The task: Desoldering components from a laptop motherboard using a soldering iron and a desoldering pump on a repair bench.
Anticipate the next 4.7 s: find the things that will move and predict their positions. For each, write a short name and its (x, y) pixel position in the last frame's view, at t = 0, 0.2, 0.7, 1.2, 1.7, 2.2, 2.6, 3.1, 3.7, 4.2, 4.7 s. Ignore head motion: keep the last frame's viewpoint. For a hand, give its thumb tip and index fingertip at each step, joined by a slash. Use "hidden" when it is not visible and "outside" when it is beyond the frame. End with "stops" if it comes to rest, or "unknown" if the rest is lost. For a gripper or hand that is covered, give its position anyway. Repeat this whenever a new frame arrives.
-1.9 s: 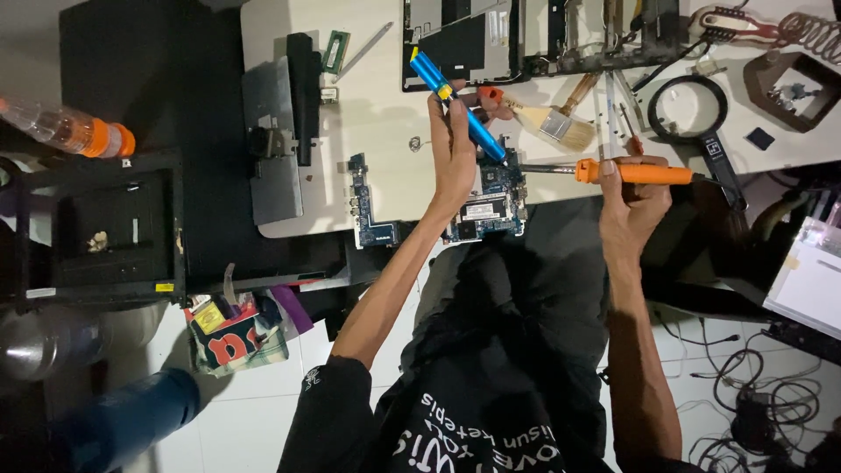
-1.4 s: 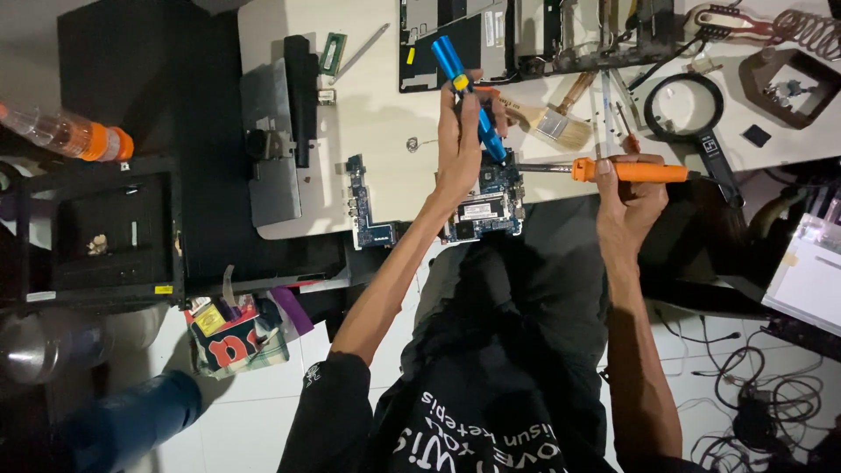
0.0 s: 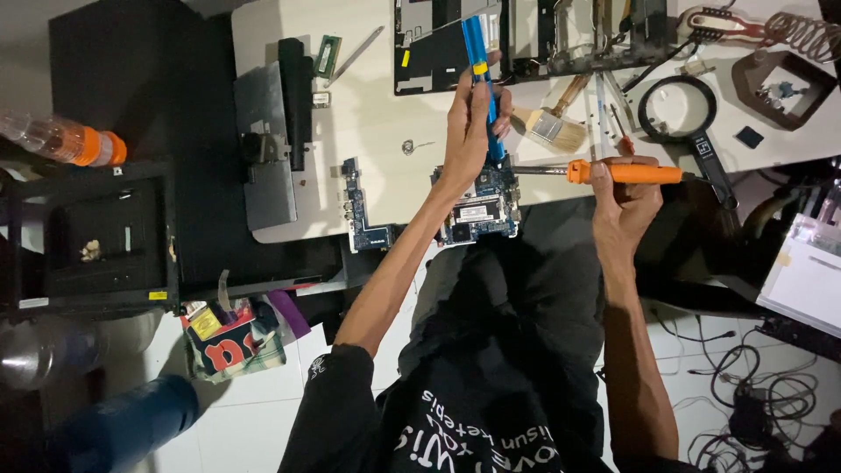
orange soldering iron: (589, 172) (588, 171) (623, 192) (612, 192) (611, 187) (601, 177) (599, 169) (597, 162) stops
blue desoldering pump: (485, 89) (490, 87) (380, 158) (312, 201) (298, 226) (294, 227) (353, 170) (442, 110) (452, 109) stops
left hand: (483, 90)/(498, 57) (489, 94)/(506, 67) (310, 150)/(386, 181) (237, 193)/(313, 228) (242, 213)/(314, 213) (264, 215)/(292, 240) (338, 147)/(338, 142) (429, 97)/(444, 78) (445, 99)/(454, 84) (440, 101)/(444, 82) (448, 102)/(453, 82)
right hand: (599, 161)/(606, 164) (598, 162)/(595, 172) (643, 181)/(648, 187) (631, 184)/(634, 192) (629, 178)/(640, 190) (620, 172)/(639, 203) (617, 157)/(625, 166) (611, 149)/(611, 163) (605, 146)/(615, 154) (609, 147)/(620, 149) (605, 146)/(607, 154)

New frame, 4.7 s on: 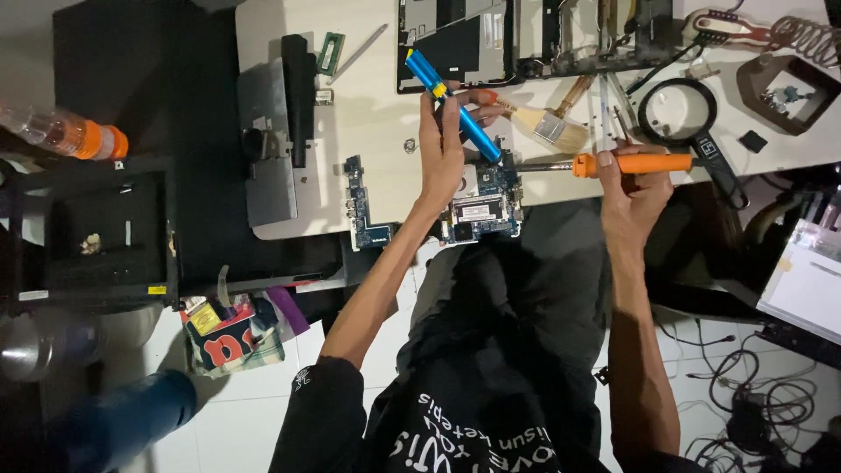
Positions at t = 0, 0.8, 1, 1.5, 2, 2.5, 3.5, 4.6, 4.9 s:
orange soldering iron: (595, 166) (607, 169) (600, 191) (594, 189) (589, 190) stops
left hand: (451, 104)/(457, 85) (431, 106)/(434, 84) (428, 107)/(425, 85) (452, 106)/(457, 85) (452, 102)/(457, 81) (459, 101)/(459, 82) (457, 104)/(460, 85) (461, 101)/(460, 79) (465, 102)/(464, 82)
right hand: (608, 151)/(610, 159) (627, 155)/(628, 161) (618, 177)/(623, 182) (607, 184)/(613, 189) (599, 184)/(618, 185) (595, 183)/(614, 184) stops

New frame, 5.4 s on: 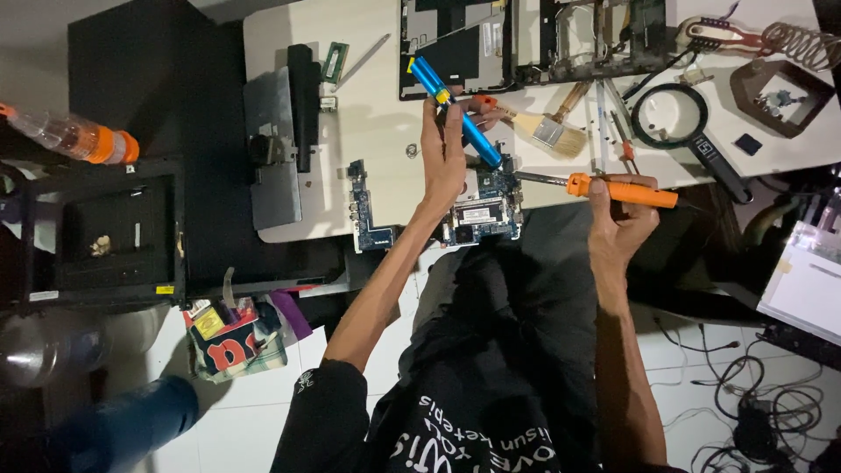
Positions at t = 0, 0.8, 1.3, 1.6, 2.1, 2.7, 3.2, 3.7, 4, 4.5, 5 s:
orange soldering iron: (589, 187) (588, 186) (587, 186) (598, 187) (606, 186) (621, 210) (640, 229) (645, 236) (648, 239) (645, 242) (642, 236)
blue desoldering pump: (456, 113) (466, 109) (476, 89) (452, 89) (366, 163) (368, 160) (489, 171) (495, 167) (482, 155) (415, 127) (413, 131)
left hand: (460, 104)/(458, 86) (466, 108)/(468, 82) (477, 102)/(491, 76) (452, 102)/(464, 76) (314, 150)/(378, 190) (399, 161)/(388, 163) (488, 181)/(490, 169) (496, 178)/(495, 164) (489, 168)/(482, 150) (412, 140)/(420, 116) (483, 217)/(469, 160)
right hand: (597, 178)/(608, 181) (597, 178)/(599, 194) (598, 181)/(605, 218) (609, 179)/(613, 186) (621, 180)/(632, 183) (640, 203)/(651, 205) (664, 230)/(678, 228) (670, 235)/(669, 241) (672, 240)/(673, 242) (670, 243)/(674, 244) (666, 251)/(663, 239)

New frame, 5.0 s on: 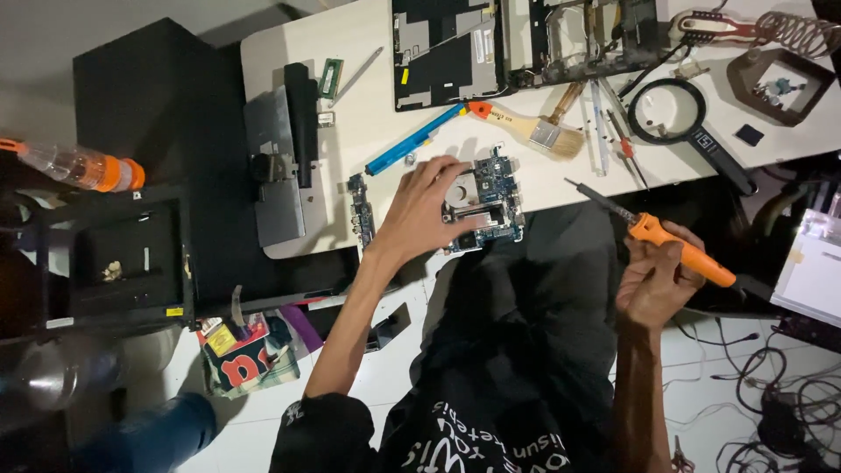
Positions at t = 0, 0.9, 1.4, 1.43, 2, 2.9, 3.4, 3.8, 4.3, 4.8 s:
orange soldering iron: (650, 231) (629, 200) (597, 136) (594, 132) (503, 70) (634, 91) (620, 136) (578, 165) (580, 179) (537, 159)
laptop motherboard: (470, 218) (492, 205) (490, 179) (491, 178) (486, 156) (460, 168) (471, 165) (478, 158) stops
left hand: (487, 220)/(470, 165) (513, 241)/(458, 163) (515, 225)/(432, 151) (515, 223)/(431, 152) (462, 217)/(458, 204) (447, 228)/(440, 227) (470, 219)/(466, 223) (479, 227)/(486, 207) (444, 239)/(446, 229) (441, 204)/(436, 199)
right hand: (676, 245)/(672, 233) (590, 221)/(620, 216) (538, 158)/(582, 151) (538, 153)/(581, 146) (479, 119)/(483, 96) (615, 114)/(632, 95) (613, 157)/(623, 138) (580, 183)/(585, 157) (597, 187)/(587, 162) (556, 151)/(544, 156)

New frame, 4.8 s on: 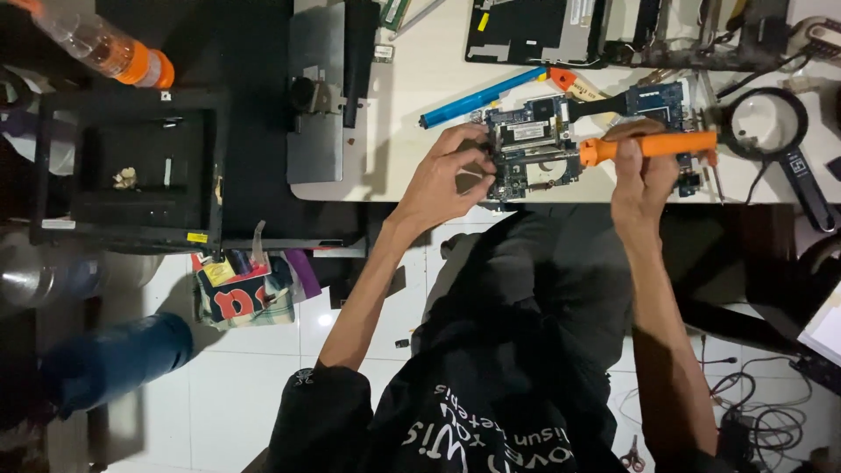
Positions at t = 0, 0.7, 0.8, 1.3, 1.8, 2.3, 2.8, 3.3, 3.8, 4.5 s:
orange soldering iron: (608, 150) (605, 144) (602, 144) (623, 138) (702, 130) (839, 162) (810, 149) outside (706, 179) (608, 226)
black magnifying glass: (774, 137) (774, 137) (774, 137) (774, 137) (774, 137) (774, 137) (771, 134) (781, 119) (634, 157) (537, 218)
left hand: (494, 178)/(490, 171) (494, 182)/(493, 174) (494, 183)/(495, 175) (470, 154)/(480, 142) (502, 113)/(516, 99) (478, 120)/(493, 109) (463, 124)/(475, 113) (472, 132)/(481, 123) (484, 158)/(492, 153) (491, 157)/(498, 153)
right hand: (635, 146)/(615, 148) (628, 129)/(611, 134) (627, 131)/(611, 135) (654, 130)/(643, 133) (701, 158)/(710, 122) (788, 172)/(800, 170) (763, 187)/(783, 160) (807, 153)/(794, 162) (649, 186)/(669, 195) (594, 241)/(592, 213)

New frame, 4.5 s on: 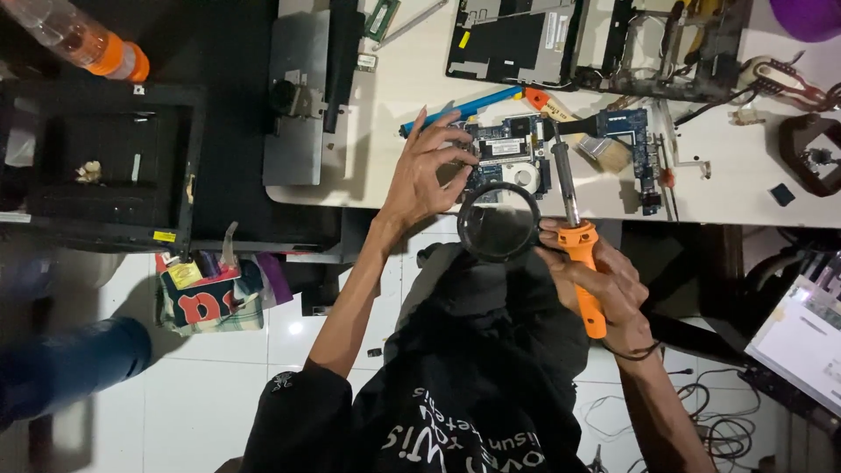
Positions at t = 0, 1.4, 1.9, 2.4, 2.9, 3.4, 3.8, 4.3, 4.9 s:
orange soldering iron: (578, 239) (731, 185) (757, 166) (639, 149) (614, 142) (605, 162) (613, 147) (612, 149) (619, 140)
black magnifying glass: (513, 229) (667, 162) (701, 145) (699, 154) stops
left hand: (470, 167)/(477, 164) (470, 165)/(474, 167) (479, 164)/(485, 167) (476, 167)/(477, 164) (478, 170)/(477, 168) (488, 170)/(479, 163) (490, 168)/(480, 158) (478, 165)/(481, 153) (473, 165)/(481, 153)
right hand: (565, 252)/(564, 226) (678, 192)/(696, 202) (713, 175)/(720, 177) (607, 166)/(616, 167) (581, 161)/(588, 155) (578, 163)/(587, 156) (581, 162)/(588, 152) stops

